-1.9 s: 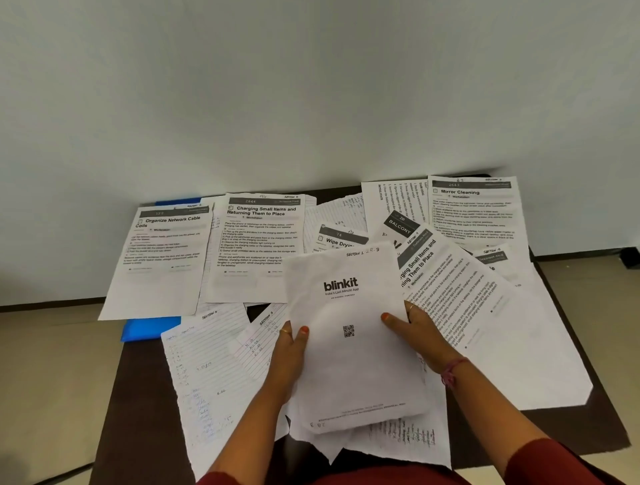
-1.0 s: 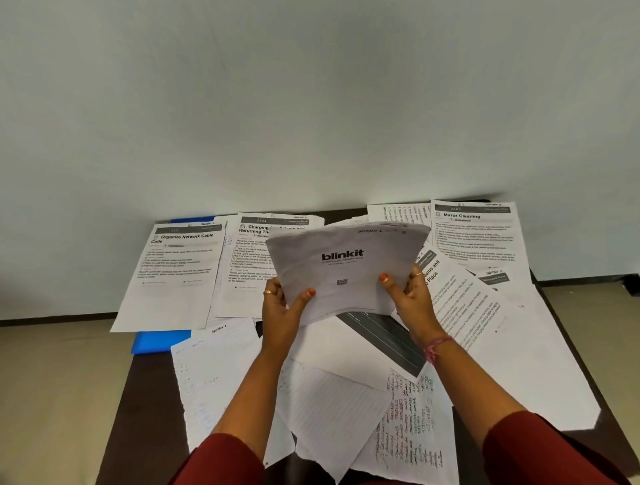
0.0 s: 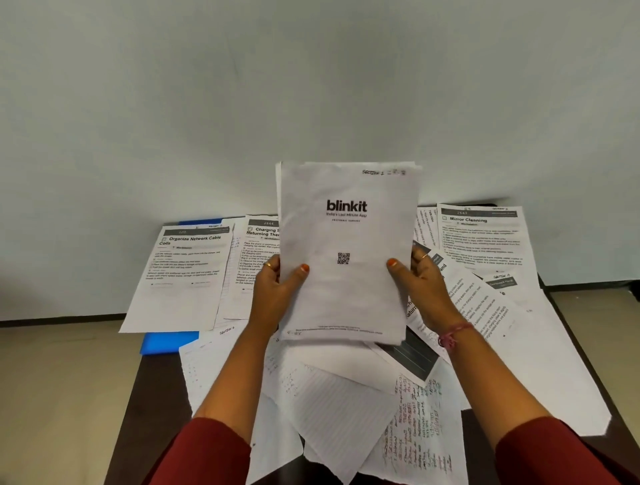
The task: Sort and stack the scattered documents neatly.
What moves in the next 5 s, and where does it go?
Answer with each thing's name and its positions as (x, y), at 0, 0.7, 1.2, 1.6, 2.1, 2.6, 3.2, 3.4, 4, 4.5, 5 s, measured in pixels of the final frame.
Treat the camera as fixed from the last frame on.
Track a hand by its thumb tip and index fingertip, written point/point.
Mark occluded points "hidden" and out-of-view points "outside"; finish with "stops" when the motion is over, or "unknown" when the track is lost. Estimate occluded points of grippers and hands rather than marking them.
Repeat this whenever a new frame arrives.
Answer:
blinkit paper stack: (346, 254) (317, 300) (303, 296) (294, 291) (294, 287) (309, 281) (356, 282) (352, 283) (335, 281) (319, 279) (304, 280)
Organize Network Cable Coils sheet: (180, 276) (180, 276) (180, 276) (183, 276) (188, 269) (180, 270) (272, 276) (272, 280) (270, 280) (269, 284) hidden
handwritten lined sheet: (235, 250) (235, 250) (235, 250) (235, 250) (235, 250) (235, 250) (235, 250) (235, 250) (229, 263) (243, 258) (257, 250)
left hand: (304, 268)/(298, 254) (280, 304)/(272, 295) (199, 307)/(187, 305) (162, 310)/(143, 311) (151, 315)/(146, 309) (153, 323)/(144, 318) (239, 320)/(234, 313) (257, 322)/(246, 315) (230, 281)/(213, 283) (257, 304)/(248, 285) (264, 322)/(270, 331)
right hand: (391, 262)/(391, 246) (352, 311)/(350, 297) (334, 310)/(332, 297) (315, 302)/(325, 296) (316, 299)/(321, 291) (330, 296)/(338, 285) (379, 303)/(382, 291) (372, 303)/(380, 291) (354, 296)/(366, 287) (337, 288)/(348, 283) (329, 292)/(331, 281)

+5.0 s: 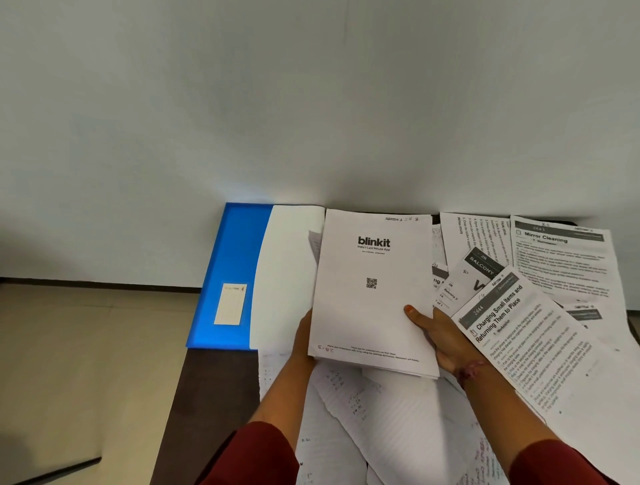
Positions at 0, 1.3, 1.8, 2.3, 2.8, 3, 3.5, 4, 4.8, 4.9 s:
blinkit paper stack: (374, 289) (260, 275) stops
handwritten lined sheet: (315, 246) (322, 262) stops
left hand: (322, 329)/(330, 340) (213, 294)/(208, 283) (216, 295)/(205, 281) (244, 278)/(221, 263) (351, 326)/(333, 300) (370, 345)/(349, 316) (410, 369)/(371, 335) (454, 336)/(425, 312) (504, 369)/(484, 343) (503, 368)/(482, 344)
right hand: (406, 307)/(404, 294) (295, 282)/(315, 268) (309, 290)/(307, 274) (336, 293)/(332, 280) (437, 345)/(432, 330) (449, 365)/(453, 342) (449, 383)/(451, 352) (461, 385)/(455, 350) (542, 418)/(563, 367) (543, 413)/(554, 374)

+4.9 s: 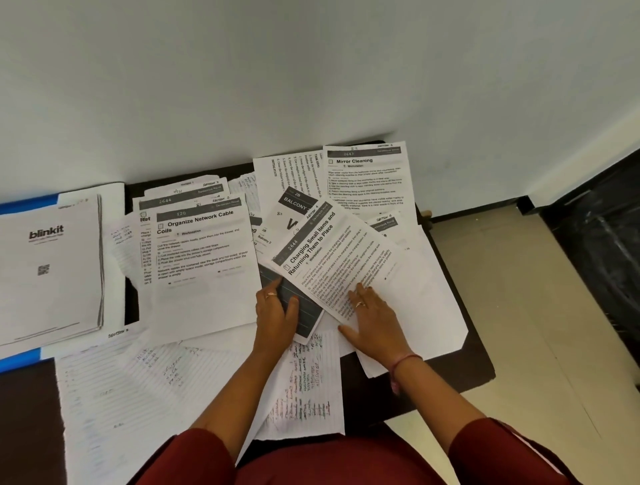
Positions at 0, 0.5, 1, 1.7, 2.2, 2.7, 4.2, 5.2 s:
Charging Small Items sheet: (345, 265) (344, 265) (329, 270) (303, 313) (304, 308) (297, 296) (268, 235) (268, 235)
WS 14 Balcony 2 sheet: (277, 240) (277, 240) (277, 240) (277, 240) (306, 232) (335, 209) (271, 330) (246, 324)
left hand: (296, 295)/(282, 279) (275, 299)/(270, 286) (287, 290)/(280, 286) (256, 295)/(252, 287) (257, 296)/(243, 287) (250, 284)/(231, 275) (201, 318)/(208, 314) (169, 321)/(175, 312)
right hand: (338, 322)/(351, 285) (338, 331)/(352, 315) (321, 327)/(328, 331) (351, 274)/(353, 264) (341, 239)/(343, 249) (378, 177)/(377, 175) (295, 281)/(293, 284) (255, 274)/(265, 267)

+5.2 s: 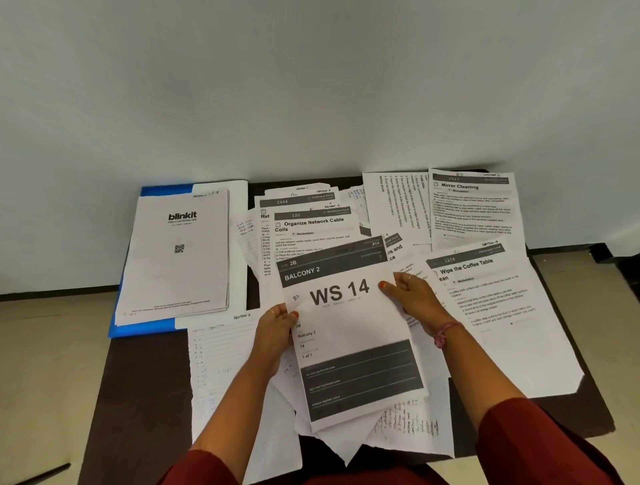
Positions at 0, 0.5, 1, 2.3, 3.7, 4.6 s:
Organize Network Cable Coils sheet: (305, 245) (305, 245) (308, 233) (301, 205) hidden hidden
Charging Small Items sheet: (266, 240) (266, 240) (266, 240) (266, 240) (266, 240) (279, 236)
WS 14 Balcony 2 sheet: (350, 329) (351, 305) (354, 308) (381, 311) (381, 345) (349, 285)
left hand: (294, 314)/(299, 306) (280, 262)/(273, 256) (299, 261)/(265, 253) (263, 243)/(270, 236) (337, 317)/(331, 313) (277, 253)/(270, 256)
right hand: (379, 282)/(382, 277) (381, 269)/(376, 269) (381, 273)/(378, 276) (418, 260)/(409, 257) (408, 304)/(411, 305) (384, 273)/(379, 273)

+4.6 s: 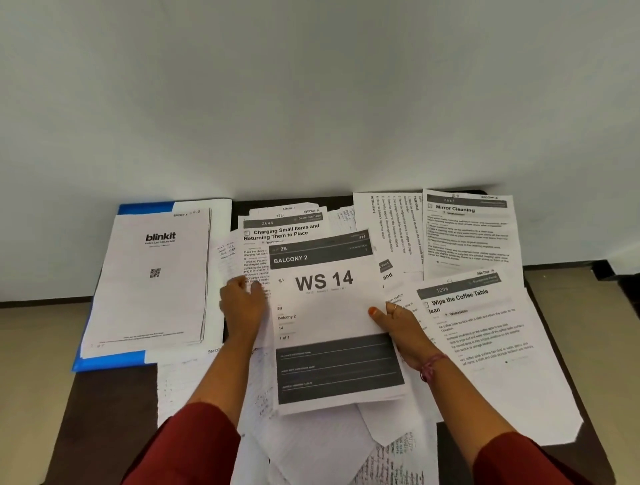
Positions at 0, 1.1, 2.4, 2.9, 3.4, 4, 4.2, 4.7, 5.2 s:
Charging Small Items sheet: (260, 262) (252, 242) hidden hidden hidden hidden hidden hidden hidden
WS 14 Balcony 2 sheet: (333, 318) (331, 320) (378, 389) (371, 387) (366, 380) (404, 377) (404, 359) (388, 341) (392, 345)
left hand: (256, 281)/(250, 283) (221, 259)/(221, 260) (315, 391)/(326, 386) (319, 380)/(320, 375) (314, 381)/(311, 367) (350, 382)/(348, 379) (347, 376)/(334, 362) (354, 364)/(335, 349) (358, 355)/(348, 343)
right hand: (371, 306)/(366, 305) (372, 308)/(366, 302) (414, 375)/(420, 359) (407, 369)/(419, 349) (404, 362)/(419, 348) (438, 357)/(433, 349) (441, 343)/(436, 338) (424, 324)/(433, 312) (421, 320)/(431, 311)

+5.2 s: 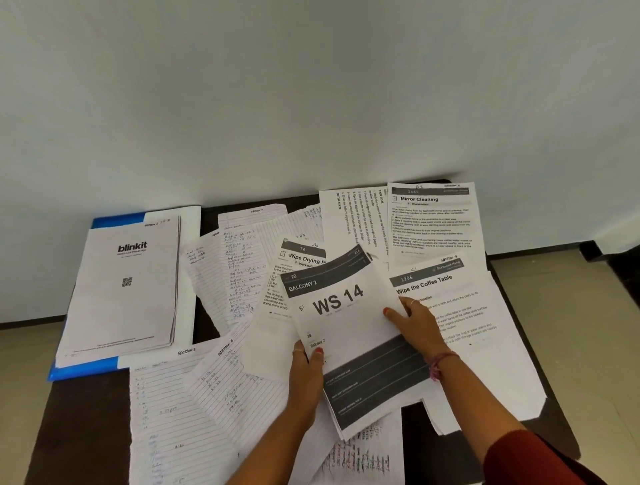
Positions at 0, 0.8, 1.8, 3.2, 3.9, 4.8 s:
WS 14 Balcony 2 sheet: (355, 335) (355, 367) (378, 376) (415, 355) (436, 344) (435, 343)
Wipe Drying Mat sheet: (278, 302) (278, 302) (267, 337) (264, 332) (254, 314) (254, 314)
left hand: (320, 345)/(313, 335) (313, 358)/(307, 348) (249, 366)/(223, 347) (326, 283)/(299, 262) (354, 247)/(316, 231) (355, 236)/(322, 230)
right hand: (383, 309)/(395, 299) (384, 347)/(392, 327) (411, 372)/(411, 363) (448, 352)/(448, 344) (465, 331)/(463, 330) (470, 329)/(468, 331)

